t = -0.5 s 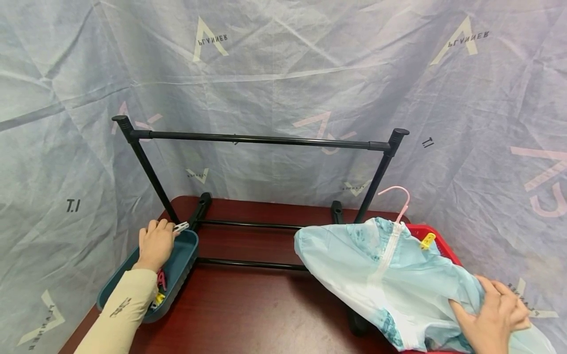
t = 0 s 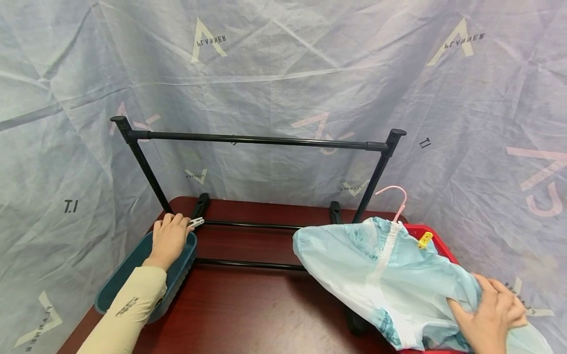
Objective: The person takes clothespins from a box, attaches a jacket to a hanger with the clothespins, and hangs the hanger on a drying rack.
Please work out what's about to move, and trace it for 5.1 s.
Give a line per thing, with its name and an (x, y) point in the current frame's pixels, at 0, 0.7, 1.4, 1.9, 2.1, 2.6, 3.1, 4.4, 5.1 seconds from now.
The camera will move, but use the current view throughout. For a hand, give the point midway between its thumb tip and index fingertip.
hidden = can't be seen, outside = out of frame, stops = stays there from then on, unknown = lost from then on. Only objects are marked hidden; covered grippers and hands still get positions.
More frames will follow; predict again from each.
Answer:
white clothespin: (196, 222) (215, 222) (231, 222) (244, 222) (248, 221) (257, 220) (262, 221) (283, 224) (297, 225)
left hand: (190, 225) (211, 223) (228, 224) (241, 224) (245, 223) (253, 222) (259, 222) (279, 225) (293, 226)

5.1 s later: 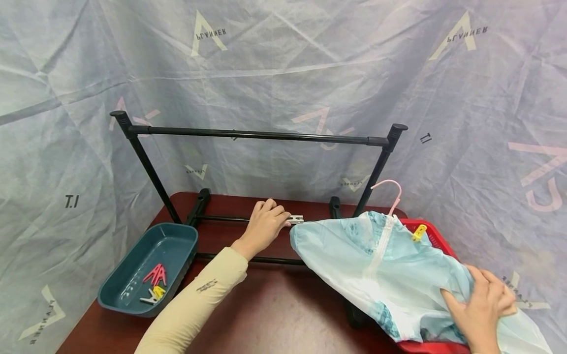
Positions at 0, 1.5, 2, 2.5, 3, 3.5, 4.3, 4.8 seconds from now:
white clothespin: (295, 219) (313, 222) (316, 223) (321, 223) (323, 225) (323, 225) (322, 223) (324, 216)
left hand: (292, 220) (311, 223) (313, 224) (316, 226) (320, 225) (320, 225) (320, 224) (322, 230)

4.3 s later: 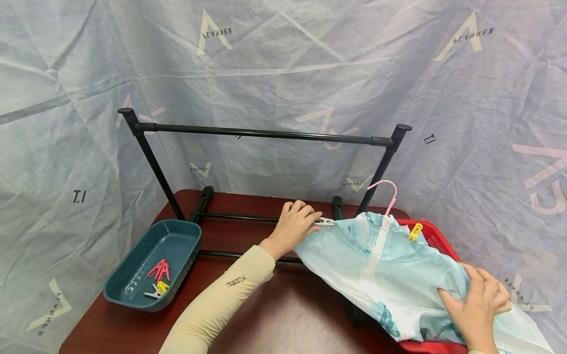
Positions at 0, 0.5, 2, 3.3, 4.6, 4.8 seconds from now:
white clothespin: (325, 221) (327, 215) (327, 213) (323, 218) (315, 225) (312, 226)
left hand: (323, 222) (325, 228) (322, 237) (317, 241) (310, 249) (308, 251)
right hand: (455, 276) (456, 274) (451, 281) (446, 281) (441, 278) (438, 276)

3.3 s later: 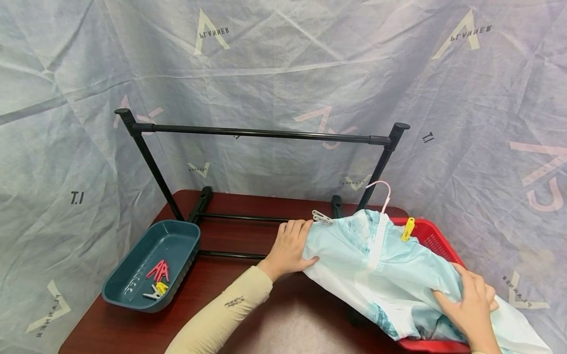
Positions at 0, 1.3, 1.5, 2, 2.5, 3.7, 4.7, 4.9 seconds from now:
white clothespin: (322, 217) (314, 225) (311, 225) (306, 228) (302, 228) (292, 224) (287, 222) (287, 222)
blue and white jacket on pink hanger: (386, 268) (383, 273) (381, 273) (377, 272) (375, 271) (367, 264) (362, 261) (362, 261)
left hand: (316, 240) (309, 249) (307, 251) (302, 253) (300, 253) (292, 248) stops
right hand: (445, 280) (440, 276) (437, 275) (432, 270) (434, 267) (450, 270) (425, 283) (419, 287)

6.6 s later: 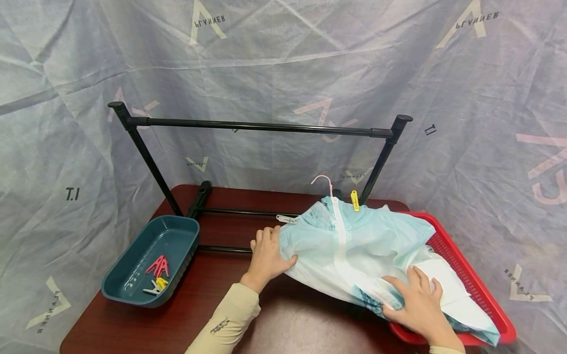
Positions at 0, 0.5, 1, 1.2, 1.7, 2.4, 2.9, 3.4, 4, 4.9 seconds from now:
white clothespin: (287, 219) (288, 219) (289, 222) (289, 222) (290, 224) (287, 222) (283, 221) (273, 218) (255, 214) (233, 217)
blue and white jacket on pink hanger: (360, 253) (360, 250) (361, 251) (361, 251) (362, 251) (361, 246) (357, 242) (350, 239) (335, 231) (314, 230)
left hand: (289, 242) (290, 242) (291, 245) (292, 246) (292, 246) (291, 246) (286, 244) (278, 242) (261, 238) (241, 242)
right hand: (385, 295) (392, 291) (393, 292) (394, 291) (396, 289) (398, 282) (396, 275) (390, 264) (375, 250) (354, 244)

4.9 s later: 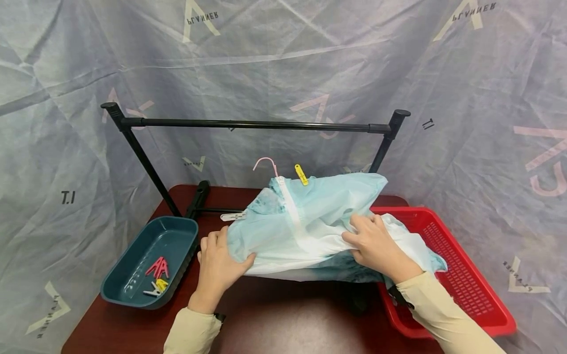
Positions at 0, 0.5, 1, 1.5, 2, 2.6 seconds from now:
white clothespin: (232, 216) (222, 221) (214, 225) (207, 228) (196, 233) (186, 237)
blue and white jacket on pink hanger: (314, 228) (304, 232) (297, 236) (290, 238) (282, 243) (272, 247)
left hand: (241, 241) (230, 247) (222, 250) (216, 253) (205, 259) (195, 264)
right hand: (354, 240) (344, 242) (338, 246) (330, 249) (320, 253) (311, 255)

